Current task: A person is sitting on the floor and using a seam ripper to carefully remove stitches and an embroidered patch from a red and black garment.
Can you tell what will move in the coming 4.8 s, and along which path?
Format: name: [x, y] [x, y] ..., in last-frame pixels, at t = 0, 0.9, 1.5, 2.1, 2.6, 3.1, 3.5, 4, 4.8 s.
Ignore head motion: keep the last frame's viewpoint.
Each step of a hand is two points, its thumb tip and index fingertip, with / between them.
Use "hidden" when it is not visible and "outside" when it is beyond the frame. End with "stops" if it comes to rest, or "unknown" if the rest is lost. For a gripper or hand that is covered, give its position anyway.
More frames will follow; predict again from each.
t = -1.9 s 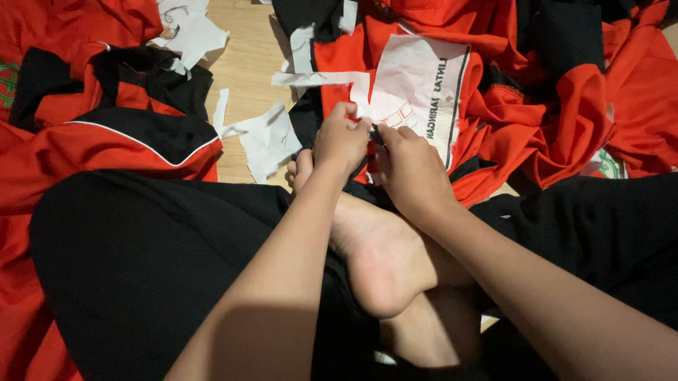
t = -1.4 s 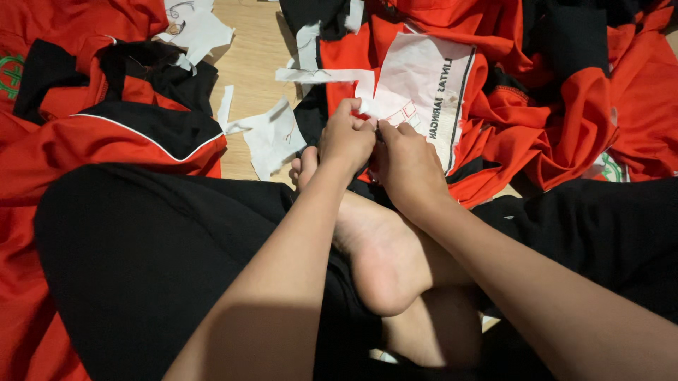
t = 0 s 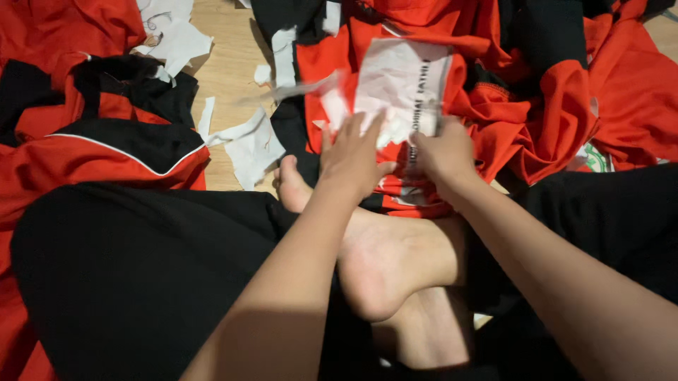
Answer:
red and black garment with white embroidery backing: [413, 95] [378, 113] [379, 94] [410, 91] [413, 94] [415, 93] [414, 89] stops
black thread snips: hidden [409, 113] [429, 106] [447, 100] [447, 138] [442, 156] [430, 155] [437, 143] [428, 161]
left hand: [394, 164]/[383, 113] [365, 184]/[334, 123] [384, 100]/[356, 69] [377, 141]/[375, 97] [372, 150]/[359, 118] [380, 109]/[367, 120] [398, 111]/[388, 140] [404, 132]/[381, 120] [396, 124]/[395, 132]
right hand: [405, 136]/[420, 126] [378, 127]/[400, 116] [378, 132]/[379, 125] [421, 109]/[427, 105] [430, 115]/[428, 125] [429, 115]/[427, 125] [431, 104]/[418, 113] [399, 112]/[418, 127] [404, 118]/[419, 127]

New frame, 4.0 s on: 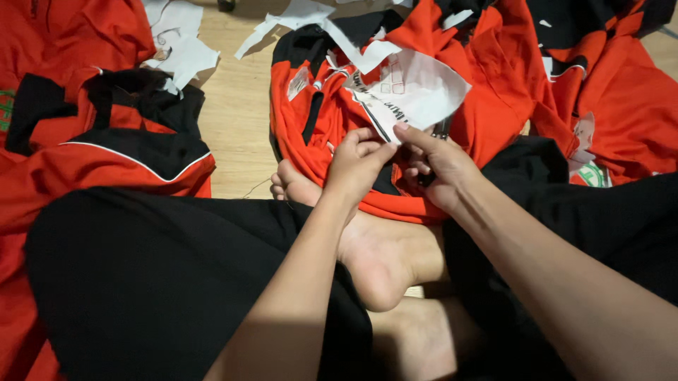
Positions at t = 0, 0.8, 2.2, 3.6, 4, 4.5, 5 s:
black thread snips: [434, 157] [425, 174] hidden hidden hidden hidden hidden
left hand: [402, 145]/[380, 133] [394, 138]/[394, 145] [393, 128]/[395, 129] [382, 128]/[388, 134] [385, 132]/[390, 139] [382, 145]/[388, 147] [383, 150]/[388, 148]
right hand: [397, 126]/[416, 140] [402, 132]/[416, 141] [422, 145]/[417, 150] [396, 135]/[395, 129] [389, 136]/[392, 138] [386, 133]/[396, 145] [386, 130]/[393, 144]

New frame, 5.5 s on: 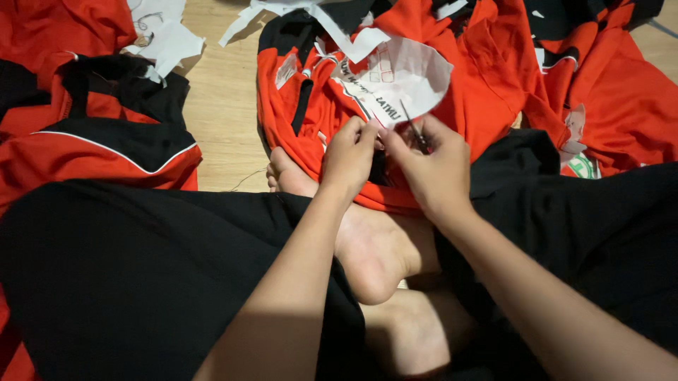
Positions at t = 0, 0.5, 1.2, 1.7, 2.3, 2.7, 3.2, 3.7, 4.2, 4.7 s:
black thread snips: [416, 131] [406, 102] [401, 103] [398, 104] [386, 114] [408, 104] [394, 120] [390, 118] [410, 100] [406, 120]
left hand: [376, 123]/[379, 139] [374, 127]/[381, 137] [376, 129]/[377, 144] [377, 131]/[381, 149] [360, 115]/[366, 113] [377, 132]/[382, 147] [363, 112]/[371, 133] [367, 116]/[371, 134] [367, 112]/[369, 119] [372, 117]/[376, 127]
right hand: [384, 132]/[398, 146] [395, 108]/[391, 98] [382, 127]/[381, 113] [389, 120]/[392, 126] [370, 121]/[369, 106] [394, 112]/[392, 121] [374, 129]/[373, 114] [388, 131]/[386, 118] [391, 110]/[395, 124] [372, 124]/[375, 109]

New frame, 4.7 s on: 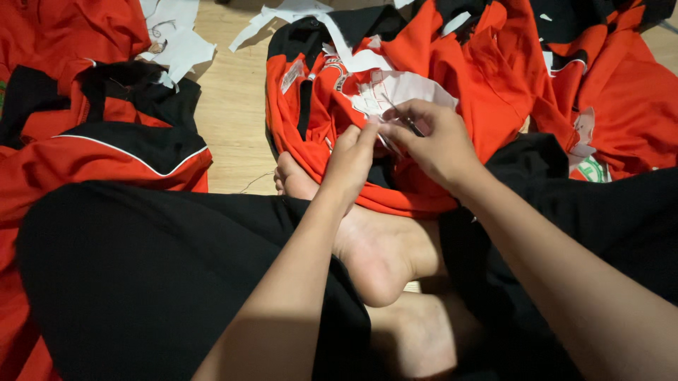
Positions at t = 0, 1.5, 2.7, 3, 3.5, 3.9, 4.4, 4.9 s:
black thread snips: [411, 124] [415, 142] [407, 138] [402, 136] [405, 138] [400, 140] [402, 134] [393, 131]
left hand: [378, 121]/[382, 130] [370, 129]/[364, 113] [372, 132]/[376, 136] [370, 129]/[374, 141] [369, 129]/[376, 142] [375, 136]/[378, 138] [375, 125]/[378, 137] [372, 127]/[375, 142]
right hand: [378, 128]/[380, 113] [393, 137]/[393, 121] [390, 134]/[390, 118] [391, 132]/[390, 117] [389, 134]/[391, 119] [388, 138]/[392, 120] [387, 133]/[391, 116] [383, 132]/[387, 118]

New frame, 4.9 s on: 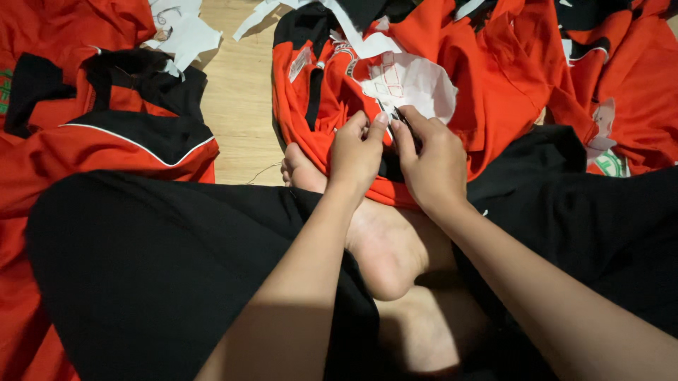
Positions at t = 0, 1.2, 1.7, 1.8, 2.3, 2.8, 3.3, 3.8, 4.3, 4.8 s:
black thread snips: [404, 123] [419, 105] [442, 98] [441, 113] [436, 123] [431, 133] [420, 155] [425, 161] [420, 156] [418, 147]
left hand: [382, 119]/[384, 134] [383, 120]/[383, 127] [363, 112]/[356, 106] [359, 112]/[350, 104] [363, 135]/[345, 104] [372, 122]/[360, 128] [375, 122]/[369, 119] [376, 125]/[368, 111] [376, 123]/[364, 100] [382, 124]/[371, 97]
right hand: [393, 124]/[397, 110] [384, 121]/[400, 132] [415, 120]/[419, 107] [404, 145]/[411, 99] [413, 128]/[411, 126] [431, 117]/[418, 120] [404, 130]/[399, 156] [406, 138]/[393, 161] [404, 127]/[393, 153] [399, 117]/[391, 144]

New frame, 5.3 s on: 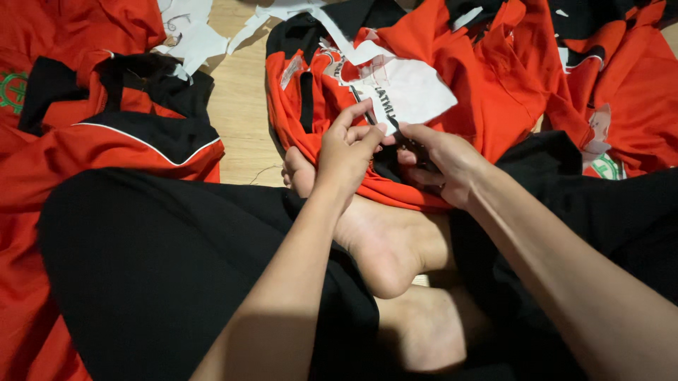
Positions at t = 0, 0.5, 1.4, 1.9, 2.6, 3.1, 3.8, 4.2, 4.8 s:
black thread snips: [415, 149] [414, 145] [408, 136] [411, 137] [416, 141] [446, 124] [439, 116] [433, 121] [435, 135]
small white strip of backing: [382, 120] [384, 119] [383, 128] [389, 132] [390, 135] [328, 108] [325, 128] [325, 128] hidden
left hand: [385, 127]/[373, 100] [390, 133]/[373, 103] [391, 142]/[374, 109] [395, 148]/[369, 109] [395, 155]/[371, 108] [330, 126]/[311, 88] [392, 130]/[395, 123] [393, 131]/[397, 130] [388, 158]/[361, 119]
right hand: [399, 124]/[392, 142] [392, 115]/[391, 133] [381, 106]/[396, 133] [386, 110]/[401, 141] [392, 113]/[402, 137] [410, 115]/[415, 134] [413, 119]/[412, 135] [400, 115]/[404, 125] [409, 128]/[406, 135]

